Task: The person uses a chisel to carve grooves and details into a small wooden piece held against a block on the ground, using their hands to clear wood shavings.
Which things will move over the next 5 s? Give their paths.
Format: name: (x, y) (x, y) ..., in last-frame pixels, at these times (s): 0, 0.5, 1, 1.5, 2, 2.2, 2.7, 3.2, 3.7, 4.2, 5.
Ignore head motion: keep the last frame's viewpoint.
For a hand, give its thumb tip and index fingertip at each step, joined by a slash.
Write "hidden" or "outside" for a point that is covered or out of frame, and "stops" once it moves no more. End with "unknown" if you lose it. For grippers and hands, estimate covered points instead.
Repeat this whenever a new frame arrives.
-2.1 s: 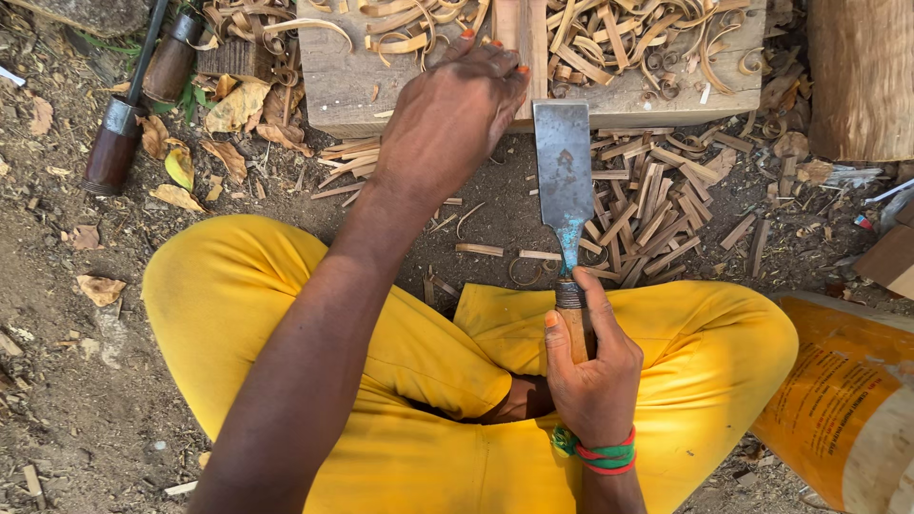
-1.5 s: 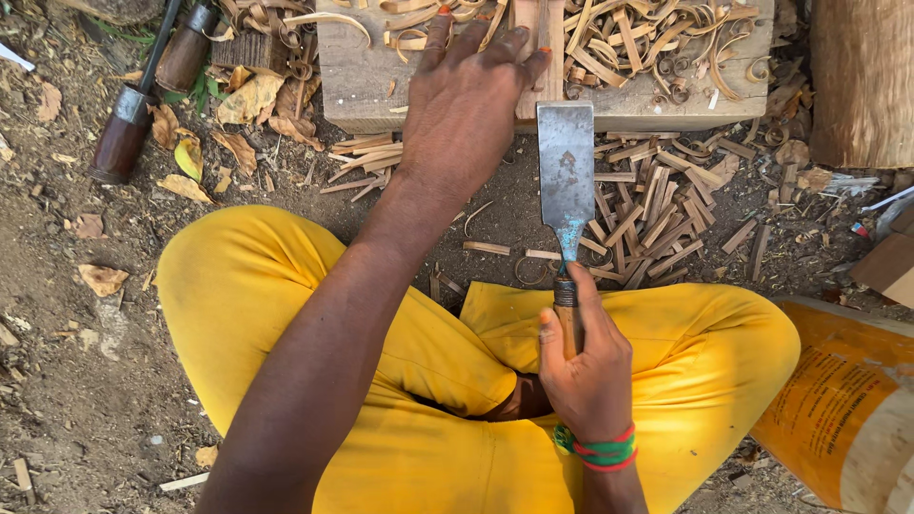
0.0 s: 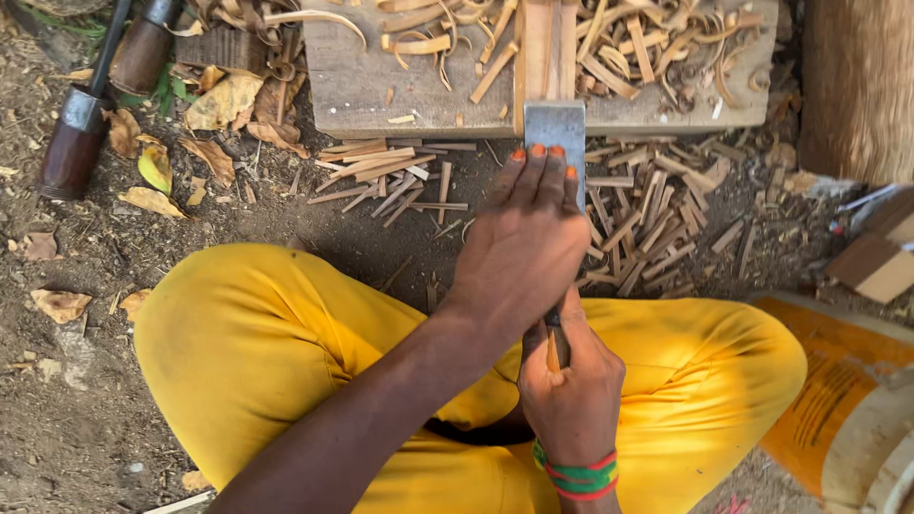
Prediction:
wide flat chisel with wooden handle: (556, 243) (545, 221) (539, 151) (646, 224) (617, 163) (645, 185) (592, 258) (579, 257) (575, 253) (564, 247) (547, 248)
thin wooden strip: (554, 51) (554, 51) (554, 51) (554, 51) (541, 36) (546, 40) (548, 41) (545, 40) (546, 44) (543, 35) (544, 34)
left hand: (554, 221)/(556, 171) (552, 180)/(560, 130) (534, 129)/(534, 101) (485, 53)/(516, 12) (527, 112)/(539, 70) (502, 101)/(544, 54) (500, 92)/(550, 60) (497, 93)/(536, 60) (513, 91)/(540, 45) (495, 113)/(538, 59) (501, 96)/(539, 59)
right hand: (538, 323)/(560, 271) (533, 293)/(561, 240) (521, 224)/(547, 176) (610, 293)/(636, 243) (598, 249)/(624, 198) (621, 250)/(649, 209) (570, 337)/(597, 287) (558, 338)/(591, 284) (549, 334)/(582, 280) (546, 329)/(575, 280) (528, 326)/(555, 279)

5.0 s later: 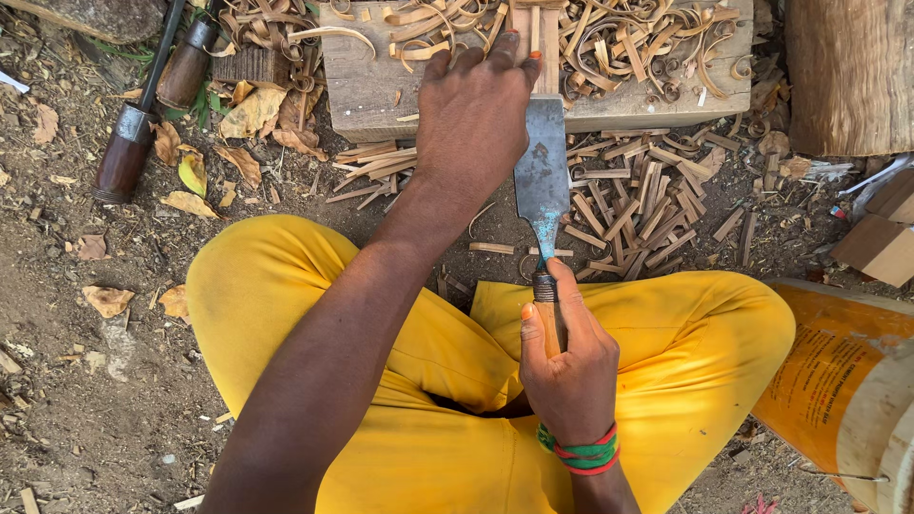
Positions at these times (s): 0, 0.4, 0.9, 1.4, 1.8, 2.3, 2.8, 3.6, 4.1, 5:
wide flat chisel with wooden handle: (544, 231) (544, 228) (540, 196) (536, 144) (604, 214) (574, 230) (576, 226) (557, 217) (545, 185) (574, 244)
left hand: (499, 99)/(532, 64) (500, 97)/(533, 63) (522, 144)/(530, 122) (536, 130)/(544, 100) (528, 90)/(543, 51) (519, 102)/(528, 69) (503, 90)/(535, 59) (497, 93)/(534, 50) (537, 164)/(536, 143) (520, 100)/(545, 59)
right hand: (528, 305)/(552, 260) (527, 303)/(554, 253) (523, 277)/(541, 224) (518, 223)/(550, 167) (578, 284)/(596, 240) (557, 299)/(578, 261) (558, 296)/(580, 253) (545, 295)/(564, 242) (525, 259)/(550, 213) (561, 317)/(582, 274)

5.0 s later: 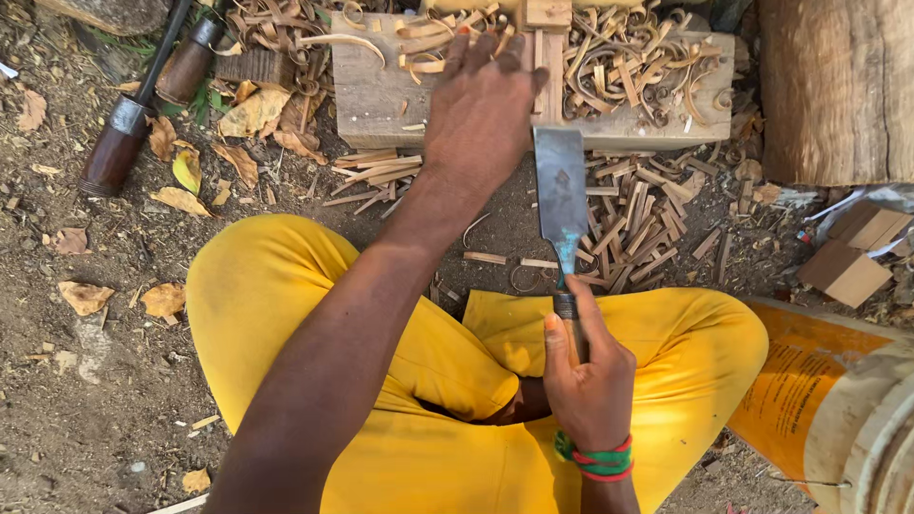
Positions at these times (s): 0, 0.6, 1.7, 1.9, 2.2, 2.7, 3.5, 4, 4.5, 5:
wide flat chisel with wooden handle: (564, 250) (546, 193) (591, 257) (572, 243) (577, 246) (576, 243) (556, 245) stops
left hand: (515, 115)/(539, 78) (528, 149)/(530, 140) (540, 134)/(541, 103) (530, 130)/(540, 107) (536, 131)/(547, 104) (523, 118)/(547, 94) (507, 131)/(543, 86) (503, 122)/(539, 87) stops
right hand: (551, 319)/(571, 279) (533, 265)/(545, 217) (569, 318)/(586, 282) (560, 311)/(578, 272) (556, 310)/(580, 265) (554, 310)/(579, 266) (544, 312)/(564, 266) stops

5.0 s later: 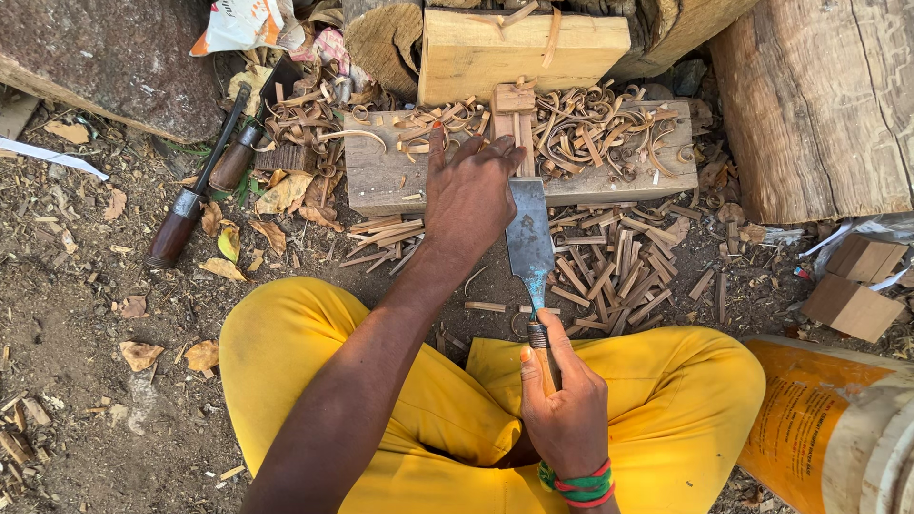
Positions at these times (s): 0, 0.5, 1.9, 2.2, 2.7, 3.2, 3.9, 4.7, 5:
wide flat chisel with wooden handle: (534, 286) (553, 276) (548, 287) (544, 284) (533, 261) (527, 215) (560, 247) (590, 264) (582, 287)
left hand: (492, 189)/(517, 157) (495, 194)/(517, 156) (493, 193)/(517, 156) (493, 194)/(516, 154) (526, 247)/(532, 199) (512, 181)/(535, 153) (506, 160)/(501, 156) (505, 154)/(507, 148) (520, 191)/(521, 163)
right hand: (526, 350)/(544, 307) (553, 334)/(564, 304) (546, 350)/(558, 313) (542, 347)/(552, 309) (528, 316)/(541, 277) (521, 276)/(535, 234) (555, 304)/(571, 269) (588, 311)/(593, 278) (573, 342)/(582, 309)

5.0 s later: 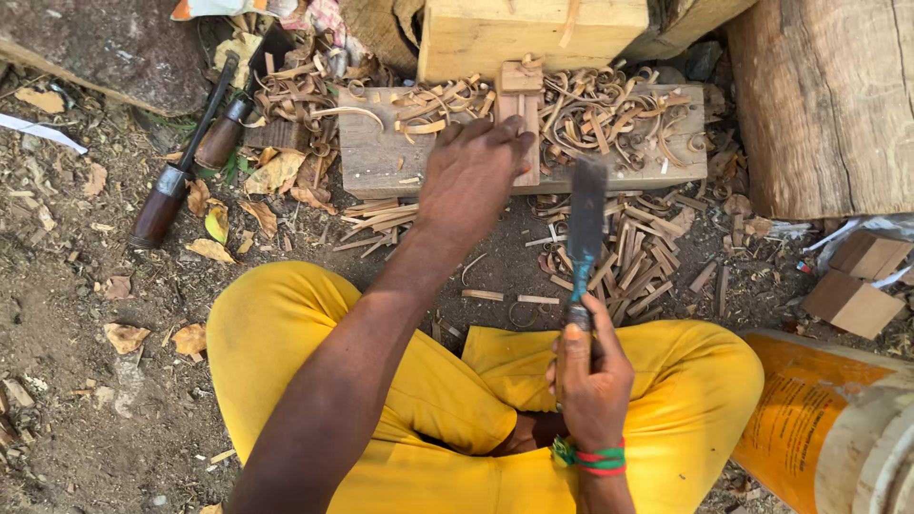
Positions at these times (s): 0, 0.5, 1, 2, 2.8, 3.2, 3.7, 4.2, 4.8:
wide flat chisel with wooden handle: (581, 274) (556, 270) (556, 269) (558, 265) (544, 263) (531, 229) (515, 199) (581, 296) (554, 276)
thin wooden strip: (521, 123) (518, 123) (518, 117) (511, 117) (513, 115) (509, 104) hidden hidden (492, 116)
left hand: (521, 173)/(523, 143) (508, 164)/(516, 136) (484, 161)/(525, 125) (505, 165)/(507, 141) (486, 166)/(515, 135) (488, 163)/(515, 142) (494, 164)/(508, 142) (494, 157)/(517, 142) (507, 134)/(500, 85)
right hand: (570, 331)/(581, 297) (545, 332)/(559, 298) (542, 335)/(563, 292) (545, 332)/(564, 292) (536, 332)/(553, 291) (522, 302)/(538, 251) (499, 262)/(519, 214) (558, 354)/(577, 314) (539, 329)/(561, 296)

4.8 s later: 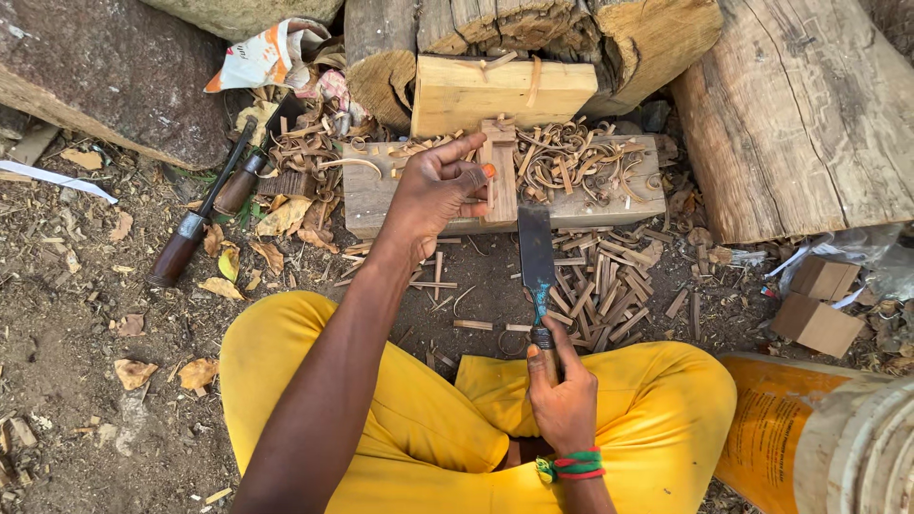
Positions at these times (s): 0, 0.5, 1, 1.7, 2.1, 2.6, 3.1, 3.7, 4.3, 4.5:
wide flat chisel with wooden handle: (540, 297) (538, 299) (673, 353) (704, 357) (706, 354) (701, 352) (698, 349) (692, 348) (691, 332) (689, 332)
short flat wooden strip: hidden hidden hidden hidden hidden (570, 299) (572, 288) (577, 250) (523, 197) (514, 198)
left hand: (489, 174)/(482, 137) (418, 268)/(459, 255) (495, 273)/(493, 268) (604, 307)/(601, 286) (547, 296)/(563, 293) (565, 308)/(569, 297) (563, 309)/(578, 274) (566, 260)/(591, 235) (524, 198)/(525, 167) (516, 191)/(519, 161)
right hand: (530, 346)/(548, 315) (528, 349)/(544, 318) (651, 411)/(681, 366) (673, 408)/(694, 372) (675, 403)/(695, 370) (671, 401)/(691, 367) (670, 393)/(689, 363) (668, 392)/(686, 361) (671, 379)/(684, 354) (670, 377)/(683, 351)

